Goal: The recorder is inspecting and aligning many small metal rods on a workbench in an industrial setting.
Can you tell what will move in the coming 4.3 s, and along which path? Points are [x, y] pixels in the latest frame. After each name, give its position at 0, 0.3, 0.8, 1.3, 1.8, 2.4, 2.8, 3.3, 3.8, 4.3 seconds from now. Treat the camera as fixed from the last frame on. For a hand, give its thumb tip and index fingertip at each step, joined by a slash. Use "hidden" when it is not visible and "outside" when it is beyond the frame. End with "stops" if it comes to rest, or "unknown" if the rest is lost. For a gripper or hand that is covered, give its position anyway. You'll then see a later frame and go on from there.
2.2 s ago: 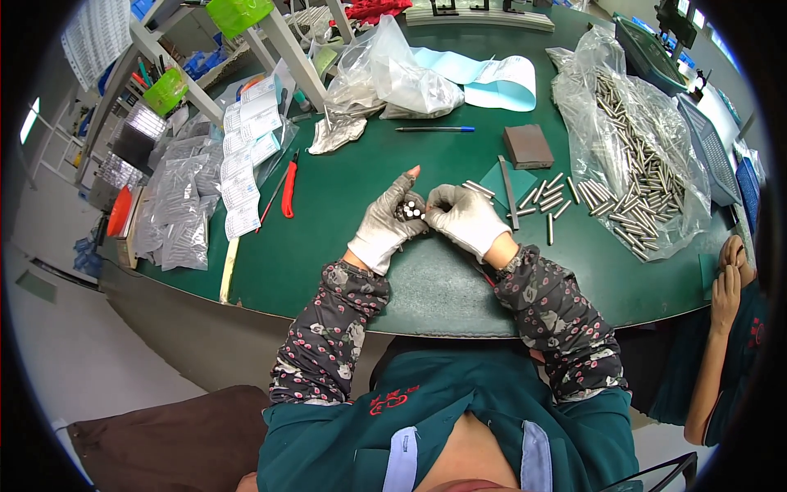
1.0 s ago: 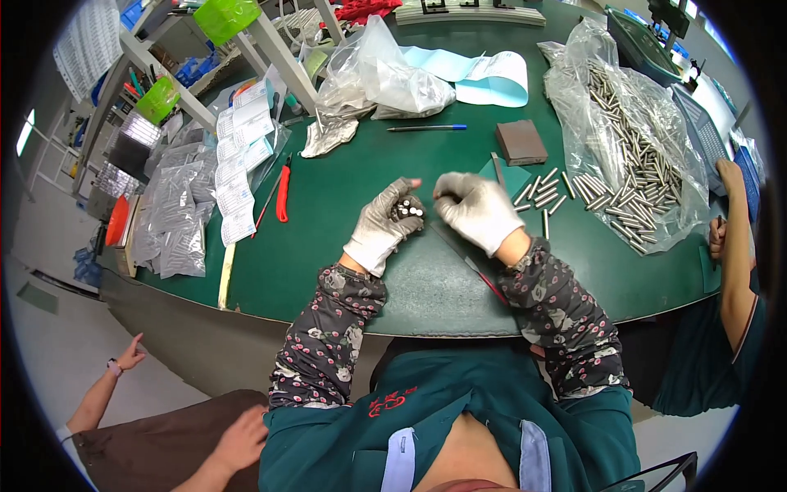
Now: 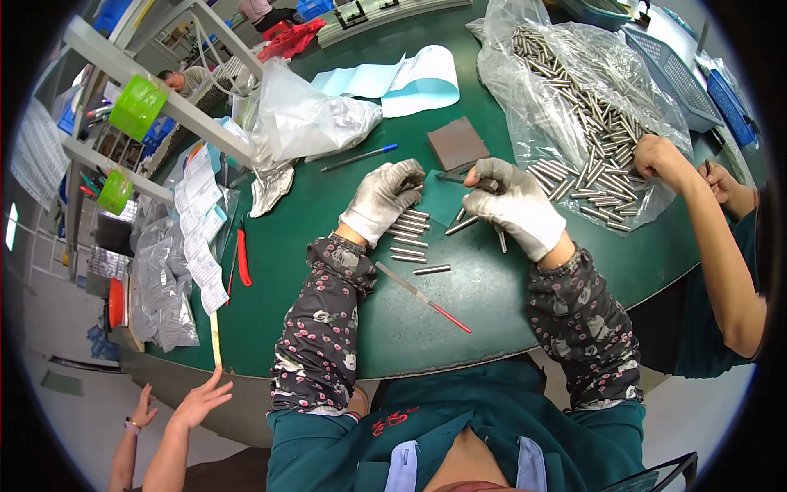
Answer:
flat steel scraper blade: [470, 181] [482, 163] [468, 178] [478, 179] [474, 178] [471, 178] [459, 165] [465, 171] [487, 175] [488, 172]
right hand: [469, 196]/[468, 191] [466, 170]/[466, 175] [457, 192]/[452, 193] [460, 190]/[452, 190] [459, 189]/[451, 190] [455, 193]/[450, 195] [449, 183]/[446, 188] [452, 189]/[448, 193] [462, 190]/[451, 190] [457, 189]/[447, 187]

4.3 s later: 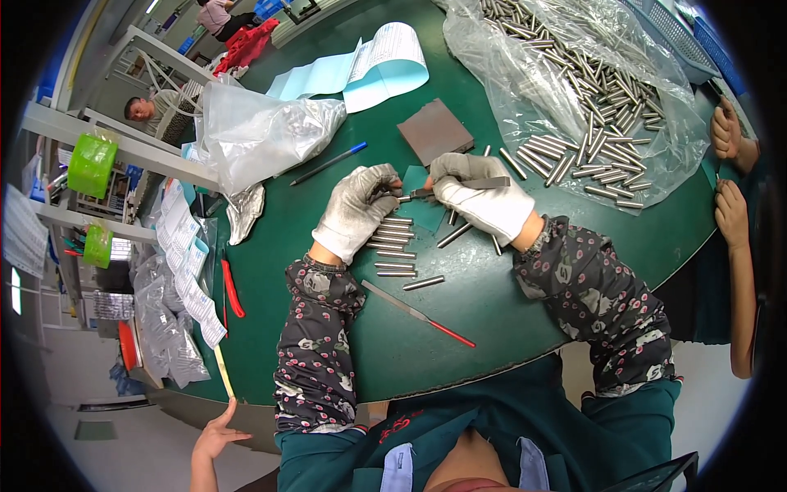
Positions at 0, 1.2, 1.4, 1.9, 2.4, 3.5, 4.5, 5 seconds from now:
bunch of small metal rods: [395, 197] [399, 195] [398, 196] [394, 195] [396, 195] [379, 189] [387, 190] [404, 195]
left hand: [394, 203]/[396, 178] [401, 200]/[401, 178] [398, 200]/[397, 176] [393, 202]/[394, 175] [394, 203]/[394, 178] [383, 199]/[380, 182] [393, 198]/[390, 183] [398, 199]/[397, 191]
right hand: [439, 186]/[427, 185] [433, 182]/[430, 189] [435, 195]/[428, 195] [441, 184]/[431, 188] [437, 184]/[429, 187] [443, 182]/[433, 187] [446, 180]/[434, 184] [446, 171]/[437, 176]

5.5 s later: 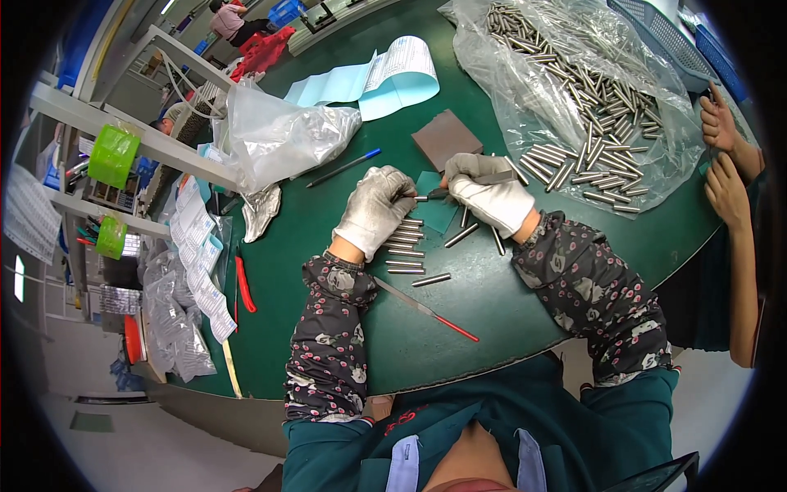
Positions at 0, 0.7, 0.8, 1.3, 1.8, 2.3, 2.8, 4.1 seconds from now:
bunch of small metal rods: [414, 198] [414, 196] [414, 196] [416, 196] [416, 198] [376, 212] [362, 215] [356, 218]
small metal rod: [430, 280] [430, 280] [430, 280] [430, 280] [430, 280] [430, 280] [430, 280] [377, 225]
left hand: [409, 202]/[409, 194] [410, 201]/[408, 194] [411, 202]/[410, 195] [407, 201]/[408, 191] [403, 204]/[405, 195] [376, 213]/[386, 183] [361, 231]/[354, 194] [380, 256]/[382, 235]
right hand: [452, 178]/[446, 184] [447, 184]/[442, 187] [444, 193]/[443, 195] [457, 182]/[449, 187] [451, 186]/[444, 191] [451, 181]/[444, 186] [455, 180]/[445, 187] [445, 175]/[435, 179]

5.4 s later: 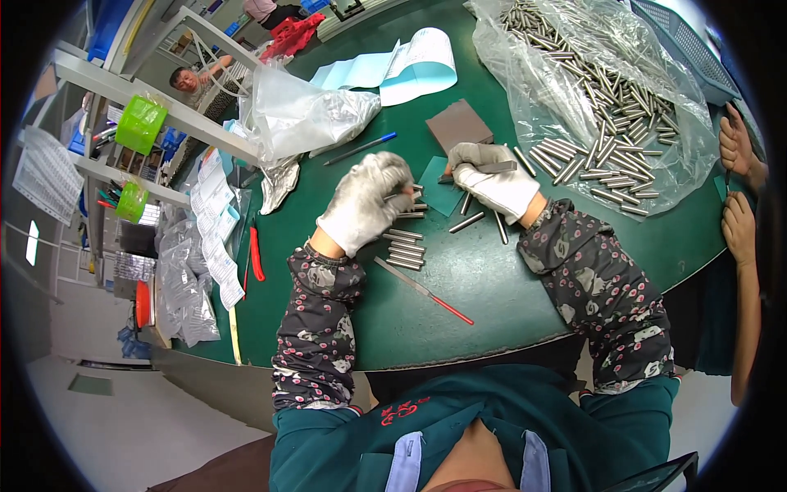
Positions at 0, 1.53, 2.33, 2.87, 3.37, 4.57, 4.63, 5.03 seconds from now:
flat steel scraper blade: [480, 170] [473, 176] [457, 178] [467, 180] [473, 179] [469, 177] [474, 187] [477, 179]
small metal rod: [397, 194] [417, 190] stops
right hand: [459, 170]/[451, 175] [449, 177]/[441, 181] [434, 186]/[428, 185] [442, 184]/[437, 185] [450, 180]/[442, 183] [439, 181]/[436, 185] [450, 186]/[445, 187] [451, 179]/[443, 182]

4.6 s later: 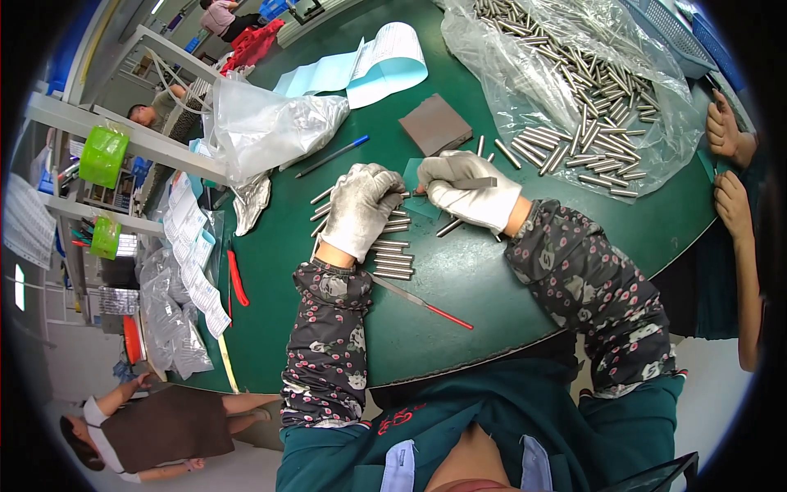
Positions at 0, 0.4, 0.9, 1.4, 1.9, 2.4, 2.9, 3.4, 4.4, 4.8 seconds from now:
small metal rod: [401, 196] [401, 192] [401, 193] [401, 193] [402, 193] [402, 194] [402, 193] [402, 193] [394, 202] [342, 230]

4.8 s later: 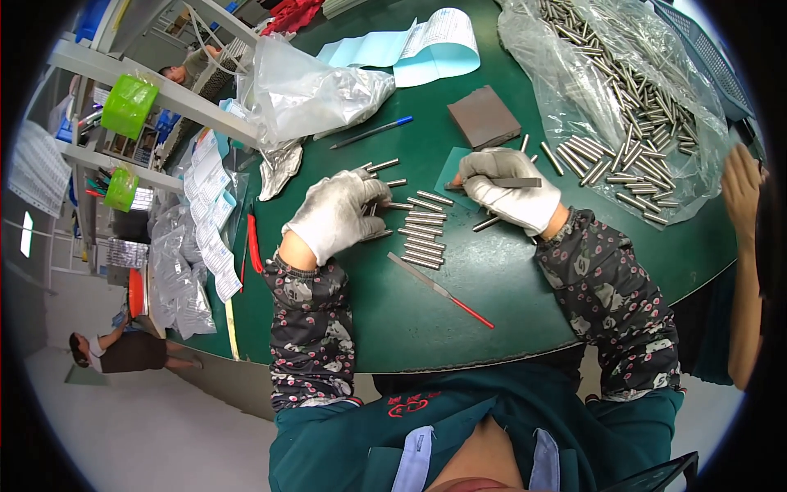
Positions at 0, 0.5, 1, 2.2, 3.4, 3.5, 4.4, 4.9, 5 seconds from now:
small metal rod: [373, 209] [413, 172] [437, 182] [442, 182] stops
left hand: [375, 227]/[381, 201] [406, 180]/[407, 164] [427, 185]/[433, 172] [436, 187]/[437, 176] stops
right hand: [469, 185]/[463, 184] [474, 181]/[465, 190] [478, 165]/[467, 172] [475, 177]/[469, 182] [483, 180]/[472, 182] [475, 183]/[470, 183] [481, 183]/[472, 185] stops

